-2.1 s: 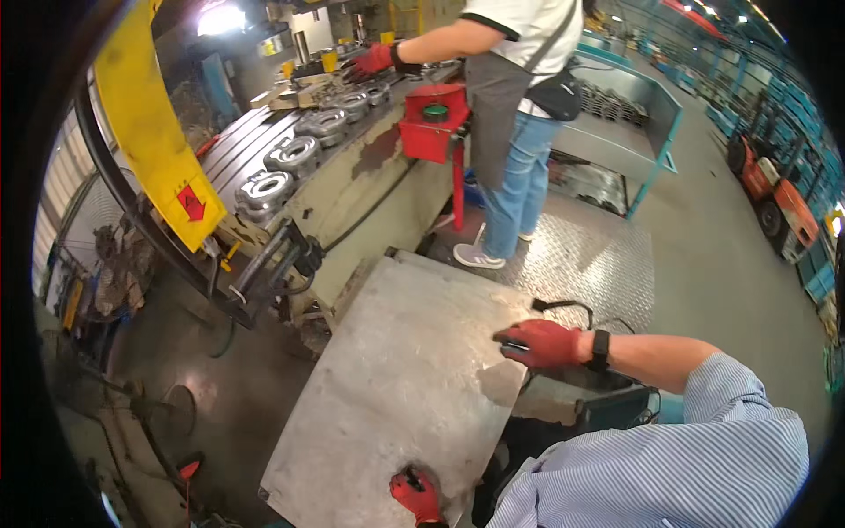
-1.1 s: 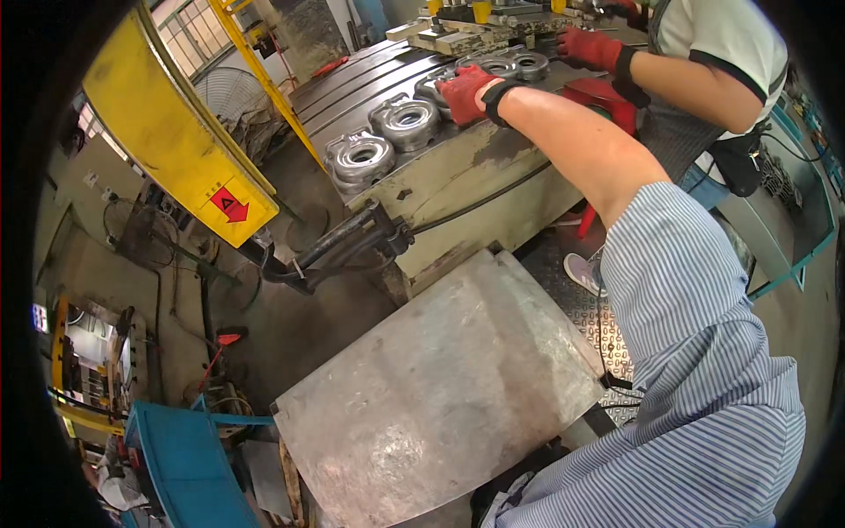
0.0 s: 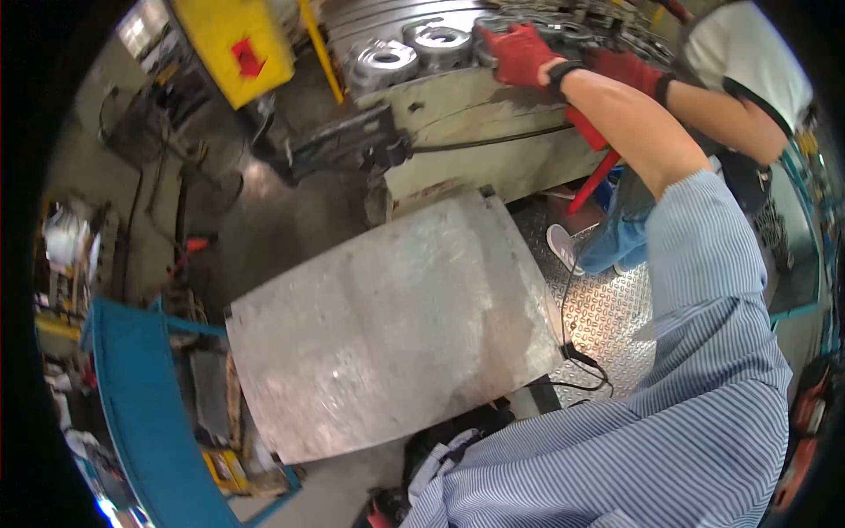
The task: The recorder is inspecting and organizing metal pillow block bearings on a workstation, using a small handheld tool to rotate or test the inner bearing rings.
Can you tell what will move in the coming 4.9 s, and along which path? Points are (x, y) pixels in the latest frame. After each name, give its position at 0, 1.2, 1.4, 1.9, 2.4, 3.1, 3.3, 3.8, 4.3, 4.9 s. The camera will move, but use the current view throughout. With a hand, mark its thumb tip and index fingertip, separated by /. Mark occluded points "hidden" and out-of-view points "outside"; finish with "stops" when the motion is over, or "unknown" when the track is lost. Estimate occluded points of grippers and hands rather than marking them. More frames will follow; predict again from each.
stack of metal bearing housings: (498, 40) (321, 332) (318, 327) (324, 345) (329, 348) (321, 349) stops
stack of metal bearing housings: (533, 25) (533, 25) (533, 25) (533, 25) (533, 25) (513, 21) (510, 23) (506, 44) (434, 277) (354, 325)
left hand: (373, 492)/(381, 490) (302, 419)/(305, 409) (315, 385)/(319, 376) (330, 353)/(334, 344) (320, 355)/(314, 350) (323, 418)/(318, 419) (329, 425)/(327, 427) (350, 480)/(353, 478) (330, 473)/(335, 470) (351, 495)/(356, 494)
right hand: (507, 72)/(479, 25) (336, 318)/(332, 313) (324, 319)/(325, 305) (343, 338)/(338, 336) (444, 157)/(459, 123) (506, 40)/(520, 19) (505, 40)/(520, 15) (504, 63)/(528, 28) (463, 241)/(438, 244) (364, 305)/(342, 306)

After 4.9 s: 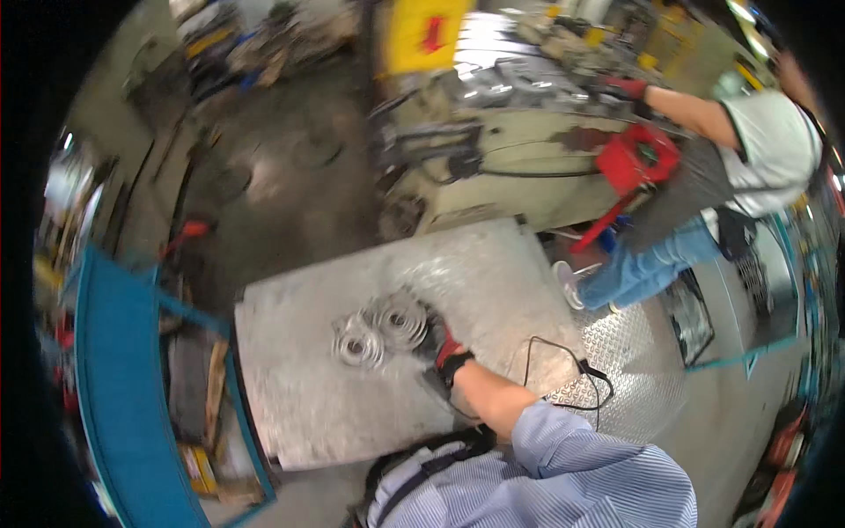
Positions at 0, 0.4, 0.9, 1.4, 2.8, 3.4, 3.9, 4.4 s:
stack of metal bearing housings: (401, 321) (423, 322) stops
stack of metal bearing housings: (483, 87) (483, 87) (493, 80) (478, 86) (468, 309) stops
stack of metal bearing housings: (531, 81) (531, 81) (531, 81) (531, 81) (531, 81) (528, 83) (535, 91) (563, 311)
left hand: (352, 497)/(355, 496) (345, 436)/(350, 438) (346, 441)/(352, 443) (356, 486)/(363, 487) (358, 442)/(363, 445) (362, 482)/(368, 484) (369, 490)/(374, 492) (365, 467)/(365, 463)
right hand: (418, 303)/(393, 299) (438, 303)/(453, 289) (489, 109)/(503, 75) (460, 109)/(474, 68) (476, 294)/(495, 278) (515, 92)/(528, 86) (527, 108)/(539, 75) (590, 296)/(573, 289)

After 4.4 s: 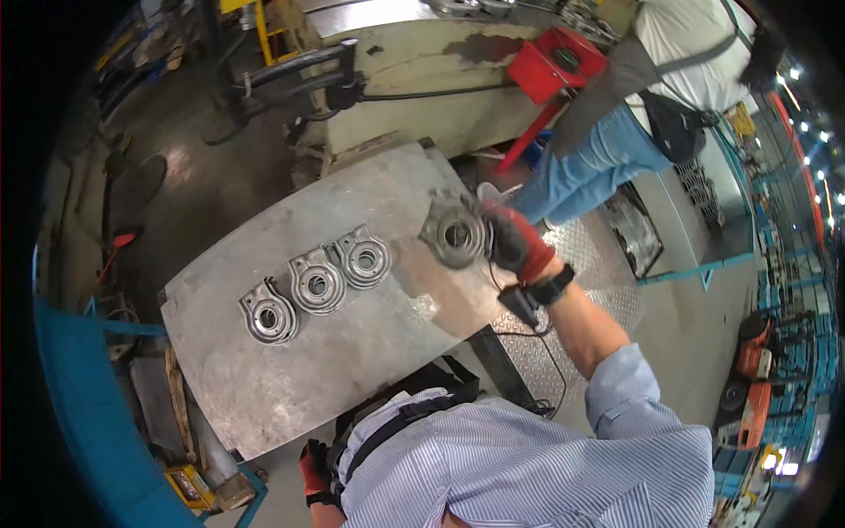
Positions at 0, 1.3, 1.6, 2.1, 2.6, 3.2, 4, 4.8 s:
stack of metal bearing housings: (454, 232) (410, 235) stops
metal bearing housing: outside outside outside outside (426, 44) (325, 367) (316, 366) (319, 372)
left hand: (321, 447)/(320, 443) (310, 414)/(316, 418) (310, 406)/(316, 411) (345, 474)/(354, 473) (283, 463)/(286, 454) (317, 380)/(326, 371) (310, 374)/(302, 374) (319, 385)/(311, 389)
right hand: (483, 209)/(460, 206) (411, 193)/(430, 168) (430, 21)/outside (431, 6)/outside (429, 43)/(419, 20) (342, 361)/(322, 348) (401, 131)/(409, 99) (475, 2)/outside

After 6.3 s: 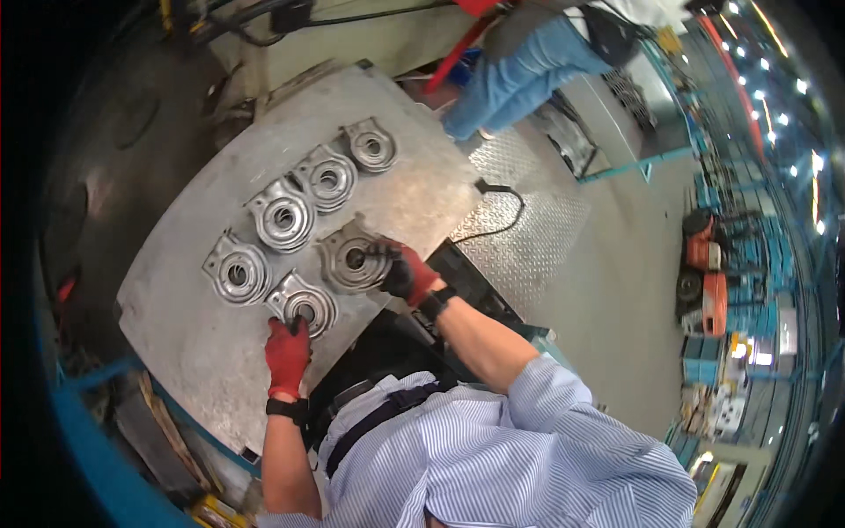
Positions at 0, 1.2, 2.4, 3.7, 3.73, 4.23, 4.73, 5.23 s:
pen-shaped pneumatic grinder: (485, 187) (491, 188) (288, 327) (360, 365) (360, 363) (363, 351) (404, 332) (394, 344)
left hand: (302, 319)/(281, 322) (316, 362)/(309, 364) (367, 373)/(376, 357) (328, 349)/(337, 343) (328, 347)/(337, 340) (329, 333)/(340, 331) (281, 328)/(270, 337) (272, 321)/(268, 332)
right hand: (368, 280)/(364, 251) (509, 192)/(512, 194) (448, 461)/(453, 414) (387, 390)/(368, 357) (386, 389)/(367, 357) (379, 378)/(376, 352) (413, 360)/(416, 337) (405, 372)/(405, 342)

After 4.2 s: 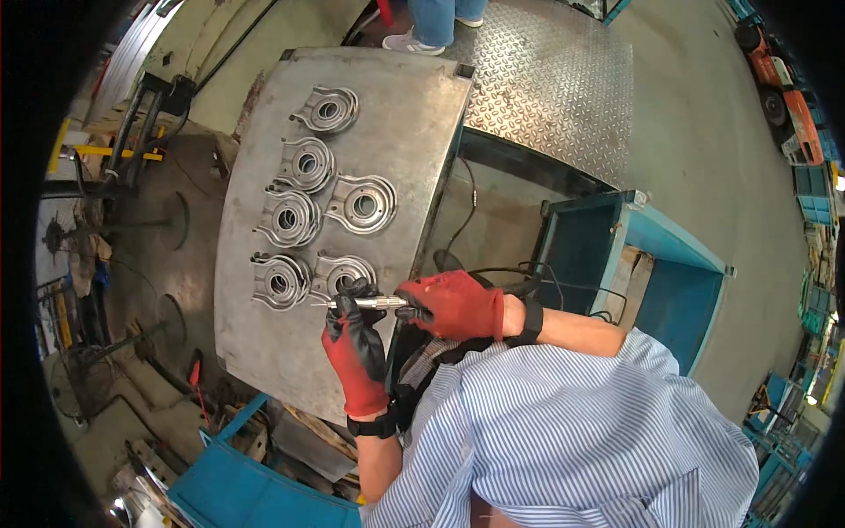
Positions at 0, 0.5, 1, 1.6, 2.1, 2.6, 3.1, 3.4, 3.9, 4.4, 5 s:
metal bearing housing: (346, 279) (345, 282) (343, 284) (358, 339) (356, 335) (353, 335) (353, 333) (351, 334) (349, 333) (348, 332) (288, 348)
pen-shaped pneumatic grinder: (383, 304) (442, 260) (433, 278) (420, 347) (405, 348) (406, 349) (408, 353) (406, 351) (405, 351) (406, 350) (440, 322)
left hand: (343, 302)/(360, 293) (336, 308)/(335, 319) (331, 304)/(335, 315) (349, 354)/(350, 364) (348, 345)/(342, 353) (347, 343)/(343, 353) (346, 340)/(344, 353) (343, 341)/(343, 352) (342, 342)/(341, 351) (343, 340)/(340, 350) (280, 353)/(270, 360)
right hand: (416, 322)/(405, 296) (464, 285)/(461, 258) (458, 301)/(448, 269) (437, 362)/(432, 340) (416, 360)/(418, 339) (414, 362)/(418, 343) (415, 368)/(419, 348) (414, 366)/(418, 344) (414, 366)/(418, 344) (414, 363)/(418, 341) (446, 337)/(449, 314)

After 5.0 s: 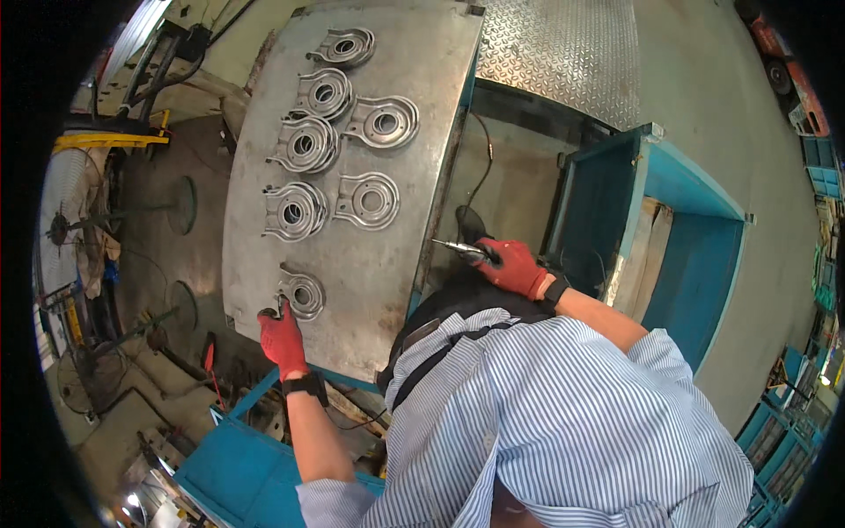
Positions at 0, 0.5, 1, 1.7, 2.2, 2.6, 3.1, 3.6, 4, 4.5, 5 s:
metal bearing housing: (370, 201) (368, 207) (388, 234) (388, 233) (387, 234) (387, 234) (389, 234) (366, 276) (288, 299) stops
metal bearing housing: (384, 123) (384, 123) (384, 123) (384, 123) (384, 123) (384, 123) (384, 123) (384, 123) (384, 123) (385, 124) (389, 198)
pen-shaped pneumatic grinder: (467, 249) (456, 230) (446, 245) (442, 244) (442, 246) (444, 246) (446, 247) (470, 238) (475, 237) (501, 220) (487, 221)
left hand: (292, 299)/(282, 310) (357, 224)/(358, 233) (377, 246)/(379, 257) (384, 238)/(376, 250) (383, 241)/(376, 247) (383, 237)/(379, 246) (383, 240)/(379, 252) (367, 275)/(367, 288) (283, 313)/(283, 328) (372, 143)/(366, 165) (376, 218)/(382, 234)
right hand: (475, 265)/(477, 242) (467, 242)/(466, 224) (455, 256)/(457, 236) (451, 257)/(458, 242) (449, 259)/(455, 240) (452, 260)/(456, 240) (454, 260)/(457, 239) (478, 251)/(481, 229) (481, 252)/(485, 229) (502, 234)/(507, 216) (494, 237)/(497, 214)

